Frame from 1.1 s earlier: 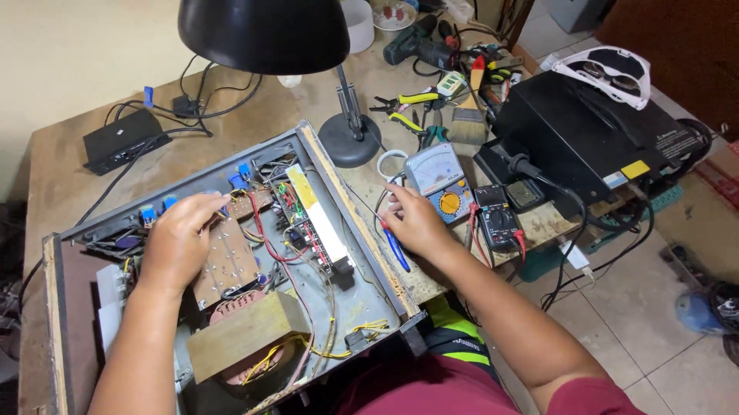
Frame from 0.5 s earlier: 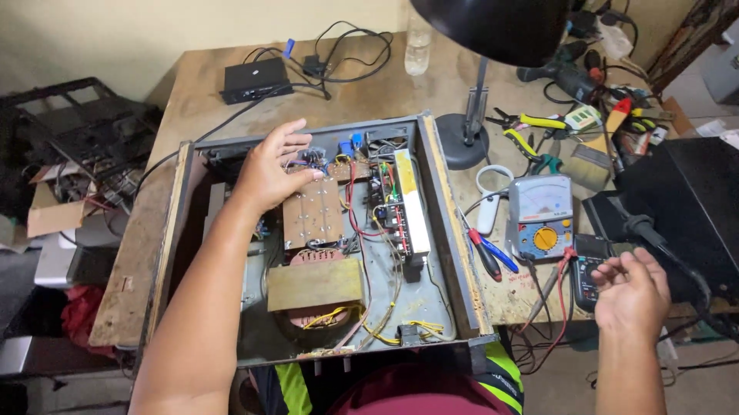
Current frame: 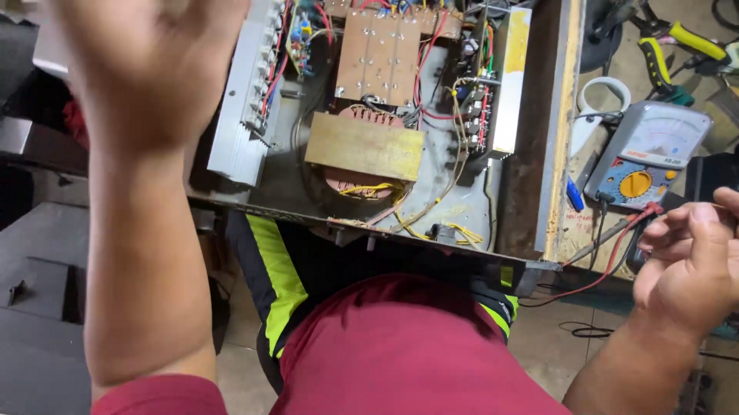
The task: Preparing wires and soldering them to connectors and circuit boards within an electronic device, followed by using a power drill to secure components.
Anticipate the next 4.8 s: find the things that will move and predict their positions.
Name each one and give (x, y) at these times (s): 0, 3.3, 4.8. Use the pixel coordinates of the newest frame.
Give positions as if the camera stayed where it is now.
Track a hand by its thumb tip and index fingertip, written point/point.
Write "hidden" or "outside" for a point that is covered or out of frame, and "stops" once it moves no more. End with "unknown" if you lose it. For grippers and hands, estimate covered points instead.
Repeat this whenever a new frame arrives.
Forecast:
red and black wire: (420, 78) (420, 78) (439, 23)
right hand: (704, 214)/(717, 195) outside outside

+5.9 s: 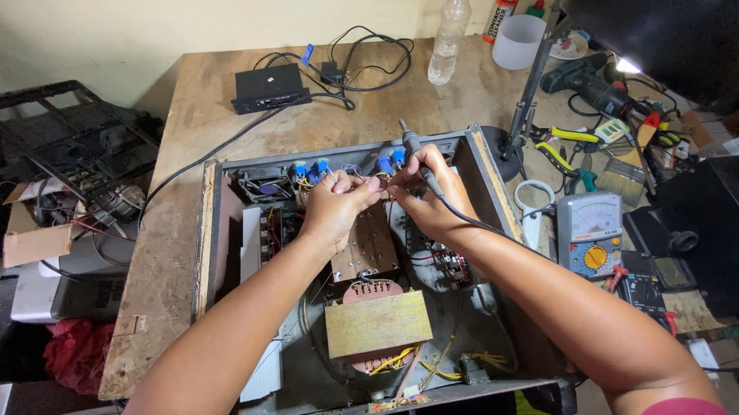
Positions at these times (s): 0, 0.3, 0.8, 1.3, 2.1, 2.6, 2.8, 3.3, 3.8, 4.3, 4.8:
grey soldering iron: (420, 161) (402, 145) (421, 136) (419, 139) (426, 140) (519, 143) (510, 169) (432, 148) (434, 153) (459, 142) (519, 175)
red and black wire: (389, 202) (389, 211) (390, 194) (393, 198) (395, 193) (393, 215) (393, 215) (394, 200) (392, 202) (398, 213) (403, 224)
thin solder wire: (327, 274) (325, 267) hidden hidden hidden (390, 184) (392, 186) hidden hidden hidden (400, 194)
left hand: (375, 175)/(342, 192) (356, 192)/(335, 197) (312, 142)/(347, 168) (352, 162)/(349, 169) (373, 170)/(376, 174) (380, 184)/(374, 189) (380, 184)/(376, 191) (370, 174)/(368, 181) (373, 176)/(371, 183) (373, 177)/(370, 185) (390, 192)/(384, 200)
right hand: (391, 188)/(407, 171) (390, 185)/(394, 176) (401, 167)/(410, 166) (396, 174)/(408, 168) (394, 174)/(418, 157) (528, 164)/(525, 132) (530, 168)/(512, 152) (401, 190)/(416, 174) (403, 177)/(418, 166) (435, 158)/(437, 157) (519, 181)/(511, 156)

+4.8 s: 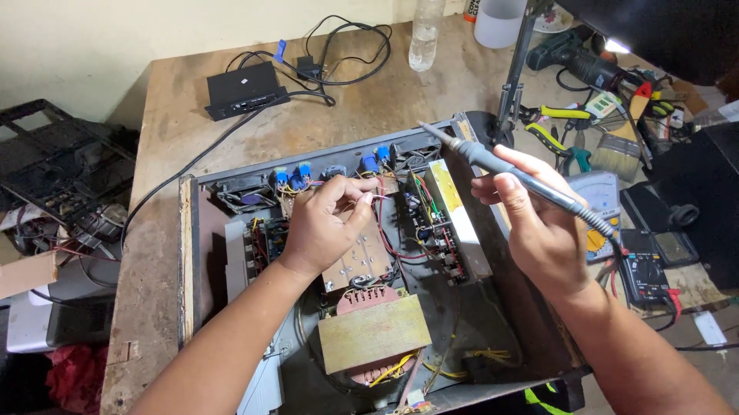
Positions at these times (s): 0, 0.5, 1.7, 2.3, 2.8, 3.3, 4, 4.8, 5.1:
grey soldering iron: (502, 168) (486, 188) (477, 190) (474, 189) (476, 190) (476, 191) stops
right hand: (503, 175)/(493, 148) (504, 180)/(478, 177) (488, 185)/(466, 178) (487, 183)/(466, 176) (488, 184)/(466, 177) (486, 188)/(473, 178) (480, 189)/(469, 181) stops

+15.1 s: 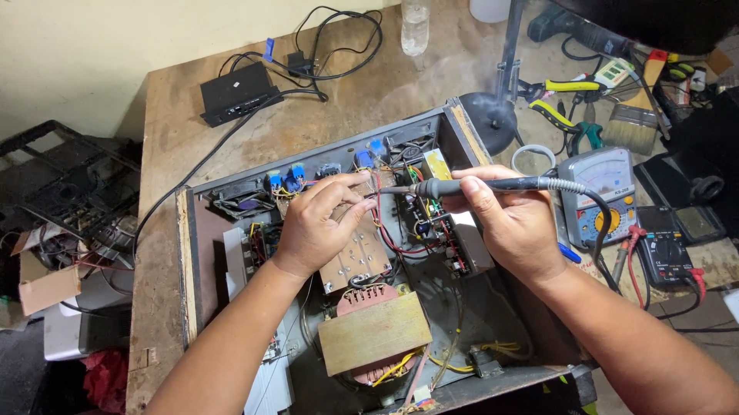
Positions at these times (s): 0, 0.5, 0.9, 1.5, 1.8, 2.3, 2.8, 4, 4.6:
right hand: (467, 181)/(452, 172) (469, 176)/(452, 170) (473, 165)/(453, 167) stops

